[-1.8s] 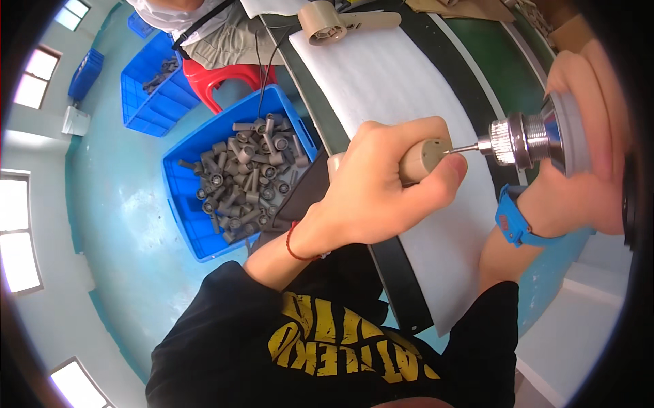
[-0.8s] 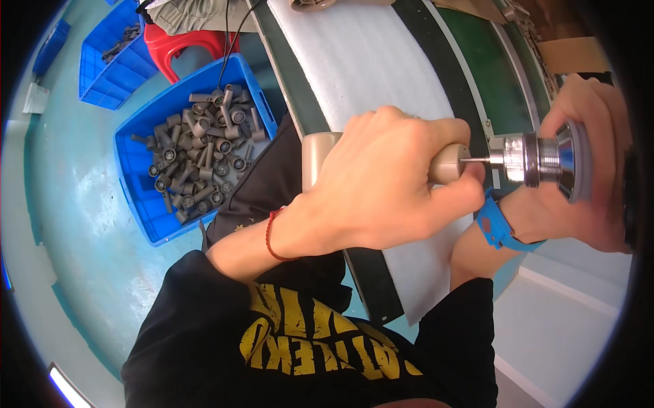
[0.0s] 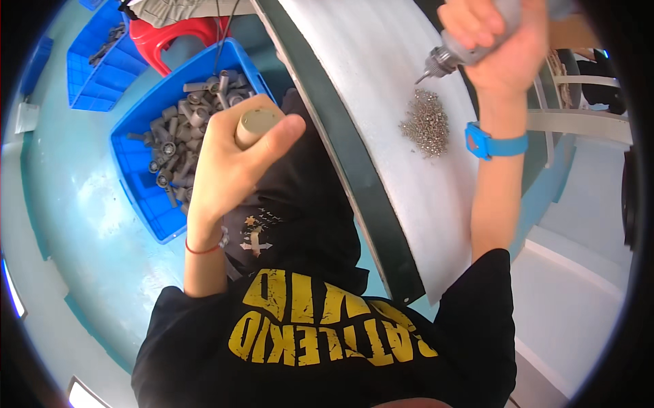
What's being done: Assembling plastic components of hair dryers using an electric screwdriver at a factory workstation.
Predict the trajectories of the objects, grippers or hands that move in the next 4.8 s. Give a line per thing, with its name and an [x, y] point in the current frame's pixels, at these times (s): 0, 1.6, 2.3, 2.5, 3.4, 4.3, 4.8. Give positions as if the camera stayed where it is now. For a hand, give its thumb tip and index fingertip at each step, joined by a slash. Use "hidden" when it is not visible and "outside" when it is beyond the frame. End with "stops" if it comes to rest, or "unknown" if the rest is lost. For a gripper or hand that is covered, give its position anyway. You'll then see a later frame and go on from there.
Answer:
grey electric screwdriver: [490, 29] [587, 160] [492, 42] [481, 31] [554, 151] [571, 196] [567, 191]
beige hair dryer housing: [255, 131] [416, 135] [254, 142] [257, 141] [370, 143] [358, 185] [368, 181]
left hand: [300, 121]/[279, 141] [466, 163]/[467, 143] [297, 137]/[294, 137] [298, 138]/[297, 135] [432, 167]/[432, 150] [423, 202]/[397, 191] [430, 196]/[409, 187]

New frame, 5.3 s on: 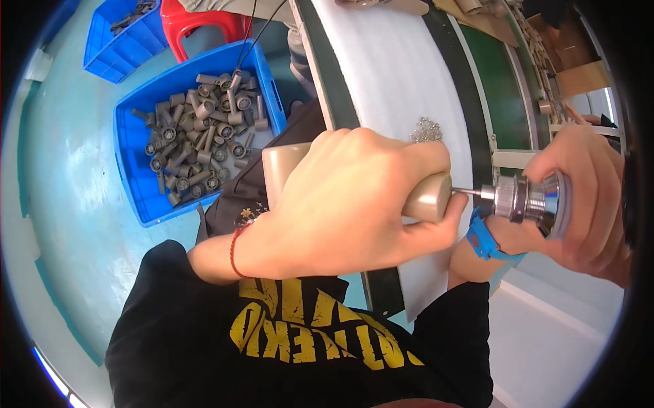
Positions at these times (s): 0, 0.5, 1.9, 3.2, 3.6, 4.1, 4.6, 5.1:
grey electric screwdriver: [552, 204] [592, 184] [555, 129] [492, 92] [508, 96] [514, 100] [493, 85] [571, 172]
beige hair dryer housing: [363, 184] [357, 25] [372, 20] stops
beige hair dryer housing: hidden hidden [206, 161] [275, 219] [309, 192] [339, 147] [317, 148] [352, 154]
left hand: [436, 206]/[416, 197] [413, 48]/[406, 33] [200, 170]/[214, 160] [312, 234]/[317, 220] [348, 212]/[335, 213] [378, 162]/[377, 142] [357, 157]/[353, 147] [399, 171]/[400, 153]

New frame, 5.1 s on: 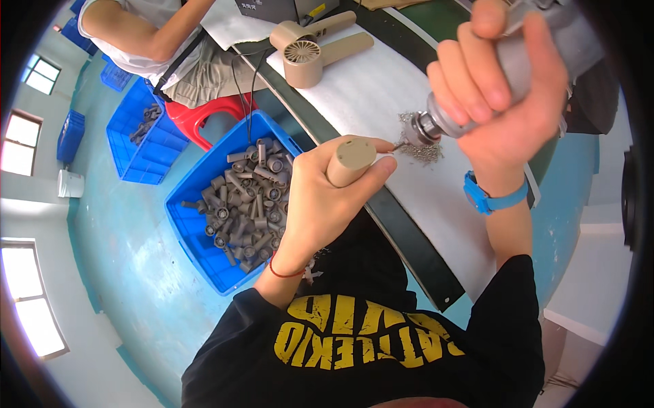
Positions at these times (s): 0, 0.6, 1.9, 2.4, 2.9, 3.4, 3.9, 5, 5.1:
grey electric screwdriver: [511, 71] [568, 117] [573, 132] [557, 143] [559, 148] [548, 144] [556, 143] [449, 33] [453, 34]
beige hair dryer housing: [346, 169] [361, 177] [384, 151] [400, 178] [415, 183] [414, 182] [414, 181] [350, 210] [350, 208]
left hand: [388, 165]/[385, 151] [416, 165]/[412, 162] [417, 140]/[415, 136] [461, 177]/[448, 181] [468, 179]/[454, 181] [467, 175]/[454, 174] [469, 174]/[457, 171] [385, 197]/[379, 210] [386, 195]/[379, 208]

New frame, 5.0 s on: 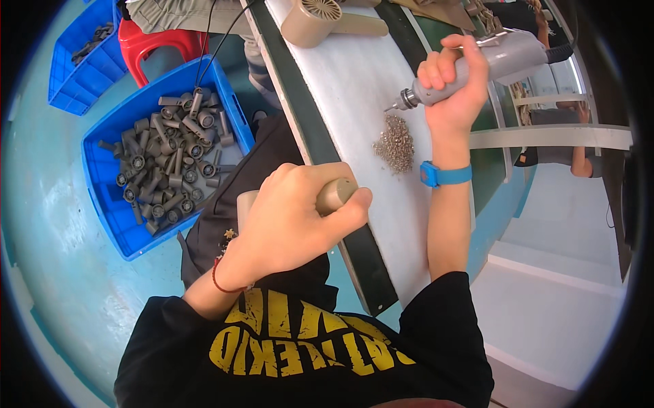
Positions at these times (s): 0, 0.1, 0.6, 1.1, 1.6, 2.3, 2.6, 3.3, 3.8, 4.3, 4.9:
grey electric screwdriver: [480, 67] [486, 71] [499, 75] [536, 145] [540, 195] [522, 226] [518, 224] [593, 196] [586, 165] [507, 101] [504, 116]
beige hair dryer housing: [312, 201] [312, 198] [327, 176] [367, 179] [377, 189] [369, 224] [370, 220] [344, 179] outside outside outside
left hand: [360, 197]/[343, 208] [360, 195]/[344, 206] [369, 180]/[355, 176] [405, 183]/[409, 165] [423, 201]/[420, 165] [414, 229]/[396, 220] [412, 222]/[397, 214] [413, 180]/[395, 169] [366, 17]/[364, 0] [219, 154]/[213, 146] [209, 131]/[205, 133]
right hand: [469, 42]/[444, 44] [481, 44]/[455, 44] [493, 53]/[465, 48] [604, 148]/[588, 139] [597, 235]/[603, 182] [501, 221]/[524, 196] [504, 197]/[517, 177] [611, 230]/[596, 211] [598, 154]/[589, 145] [539, 89]/[533, 88] [535, 92]/[527, 103]

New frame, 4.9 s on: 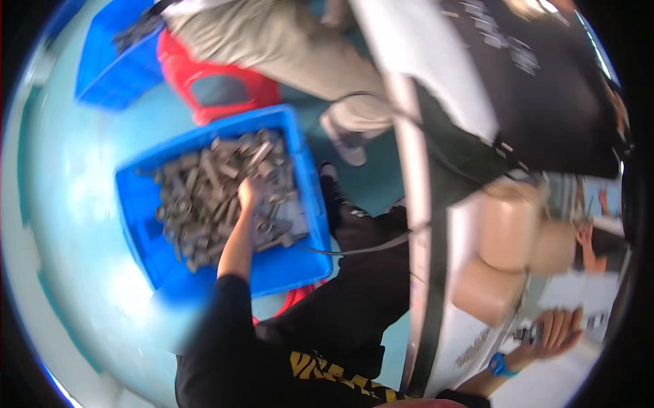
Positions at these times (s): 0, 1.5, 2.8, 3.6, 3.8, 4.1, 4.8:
grey electric screwdriver: [552, 328] [547, 307] [554, 378] hidden outside outside outside
beige hair dryer housing: hidden outside [462, 396] [476, 407] outside [466, 407] [458, 395]
left hand: [261, 184]/[256, 184] outside/[452, 400] [481, 387]/[487, 374] [484, 406]/[490, 399] [482, 407]/[489, 400] outside/[473, 400] [477, 399]/[468, 390]
right hand: [581, 324]/[571, 326] [563, 304]/[543, 296] [567, 375]/[556, 379] unknown

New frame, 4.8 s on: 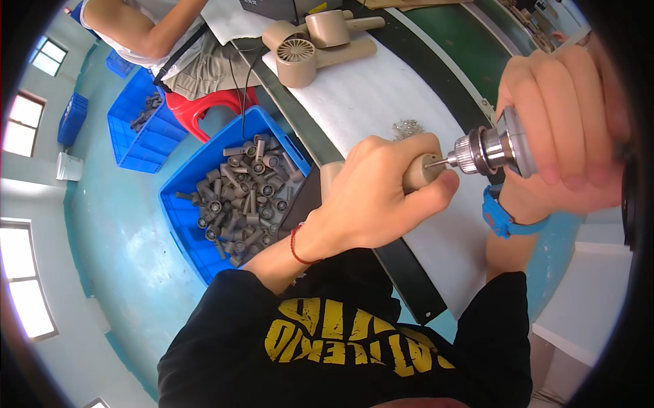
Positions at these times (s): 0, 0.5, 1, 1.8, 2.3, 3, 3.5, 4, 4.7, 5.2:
grey electric screwdriver: [531, 141] [522, 134] [454, 32] [497, 41] [513, 56] [519, 117] [504, 125] [519, 140] [553, 39] [513, 23]
beige hair dryer housing: [393, 175] [395, 175] [318, 185] [312, 141] [327, 148] [350, 173] [343, 180] [351, 181] [303, 163] [259, 189]
left hand: [445, 183]/[425, 179] [449, 175]/[429, 175] [361, 176]/[346, 185] [358, 137]/[355, 128] [368, 144]/[365, 137] [395, 175]/[378, 171] [396, 180]/[382, 180] [399, 180]/[381, 185] [356, 154]/[333, 163] [259, 154]/[264, 169]

